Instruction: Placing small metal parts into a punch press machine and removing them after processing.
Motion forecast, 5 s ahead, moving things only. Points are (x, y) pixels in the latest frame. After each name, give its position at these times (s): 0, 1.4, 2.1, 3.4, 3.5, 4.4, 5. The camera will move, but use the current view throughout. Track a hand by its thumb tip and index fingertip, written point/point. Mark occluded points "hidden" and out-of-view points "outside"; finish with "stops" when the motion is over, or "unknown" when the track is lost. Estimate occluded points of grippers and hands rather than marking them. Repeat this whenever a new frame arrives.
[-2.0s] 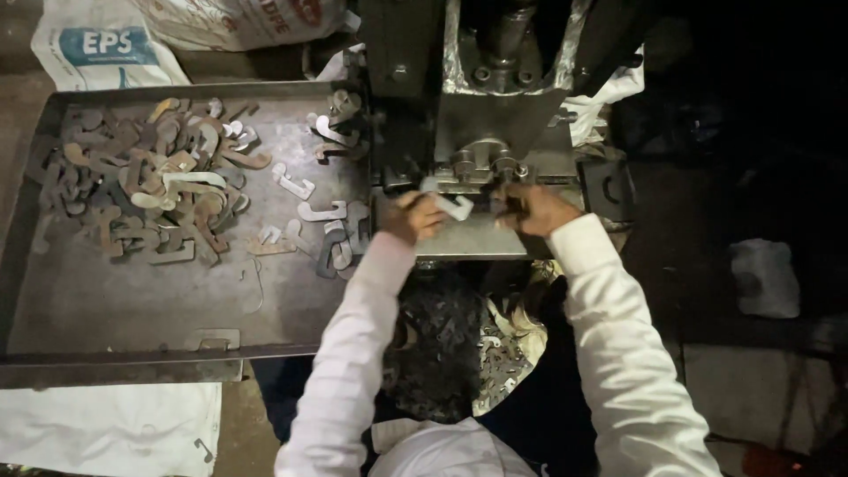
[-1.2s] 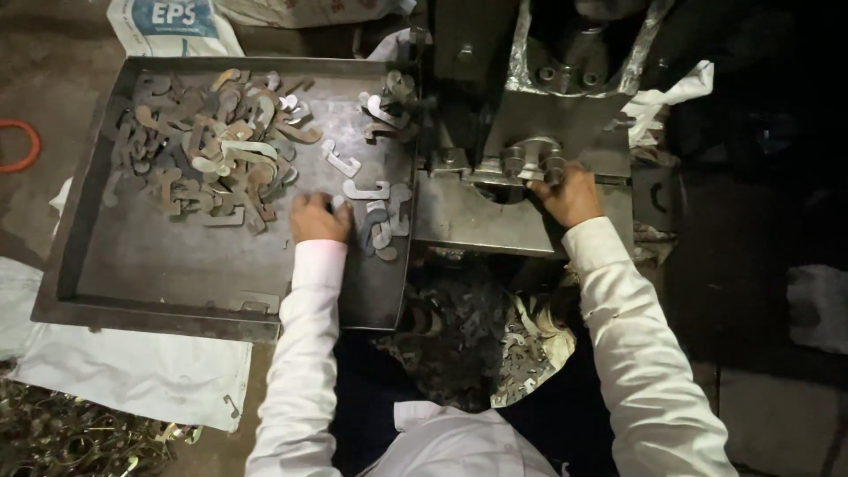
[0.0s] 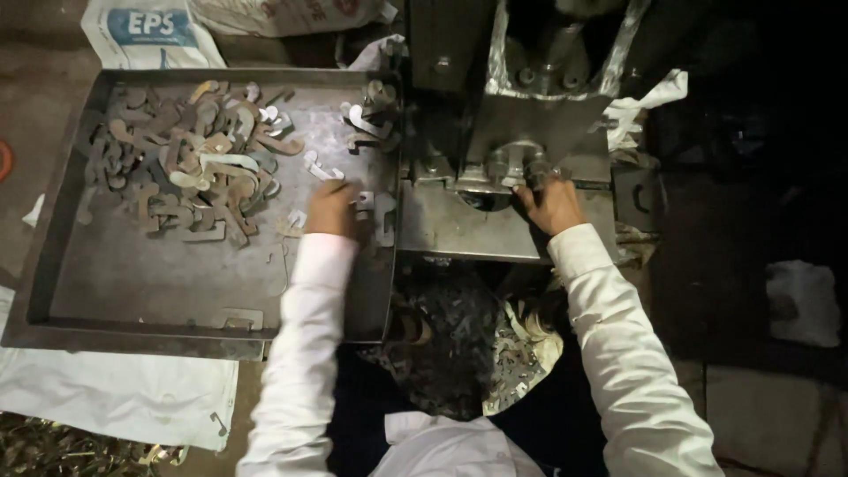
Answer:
silver metal hook plate: (358, 200) (515, 175) (492, 250) hidden hidden hidden hidden
blue-grey metal hook plate: hidden (364, 216) (479, 204) (510, 208) (511, 244) hidden hidden
brownish metal hook plate: hidden hidden hidden (309, 203) (304, 203) (514, 180) (513, 182)
left hand: (360, 203)/(365, 196) (380, 220)/(370, 208) (451, 188)/(456, 185) (321, 211)/(308, 202) (321, 212)/(310, 198) (508, 198)/(513, 192) (322, 191)/(320, 177)
right hand: (517, 188)/(532, 176) (513, 183)/(531, 173) (507, 220)/(517, 182) (523, 228)/(526, 198) (524, 252)/(524, 215) (521, 196)/(531, 184) (512, 191)/(533, 176)

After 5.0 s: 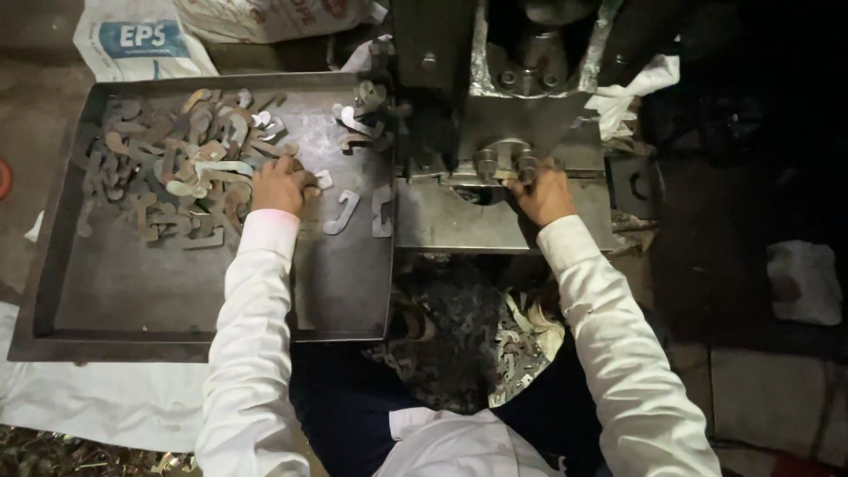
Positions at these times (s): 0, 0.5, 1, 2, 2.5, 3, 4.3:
brownish metal hook plate: (505, 175) (525, 194) hidden hidden hidden hidden hidden
shiny metal hook plate: (315, 178) (474, 182) (496, 171) hidden hidden hidden hidden
grey metal hook plate: (342, 213) (342, 213) (342, 213) (496, 180) (503, 173) (503, 172) hidden
grey metal hook plate: (380, 211) (380, 211) (380, 211) (380, 211) (379, 194) (349, 199) (320, 177)
left hand: (314, 191)/(311, 178) (456, 198)/(457, 185) (451, 194)/(453, 186) (483, 196)/(492, 186) (375, 193)/(374, 189) (355, 192)/(342, 194) (324, 179)/(307, 187)
right hand: (504, 184)/(525, 168) (514, 208)/(519, 182) (509, 181)/(527, 164) (504, 194)/(523, 180) (506, 180)/(525, 165) (511, 189)/(526, 177) (497, 178)/(506, 157)

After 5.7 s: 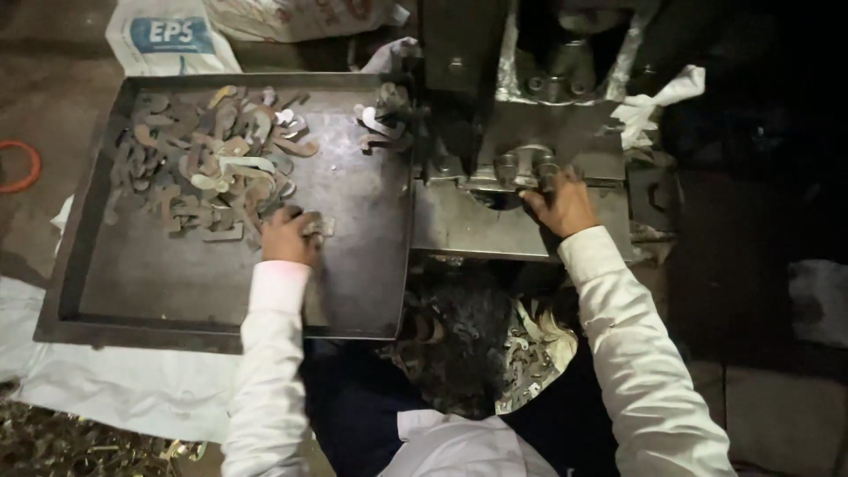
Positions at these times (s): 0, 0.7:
grey metal hook plate: (527, 182) (516, 256)
small metal hook plate: (310, 225) (524, 190)
left hand: (318, 236)/(318, 217) (502, 196)/(514, 185)
right hand: (525, 194)/(551, 177) (529, 201)/(536, 186)

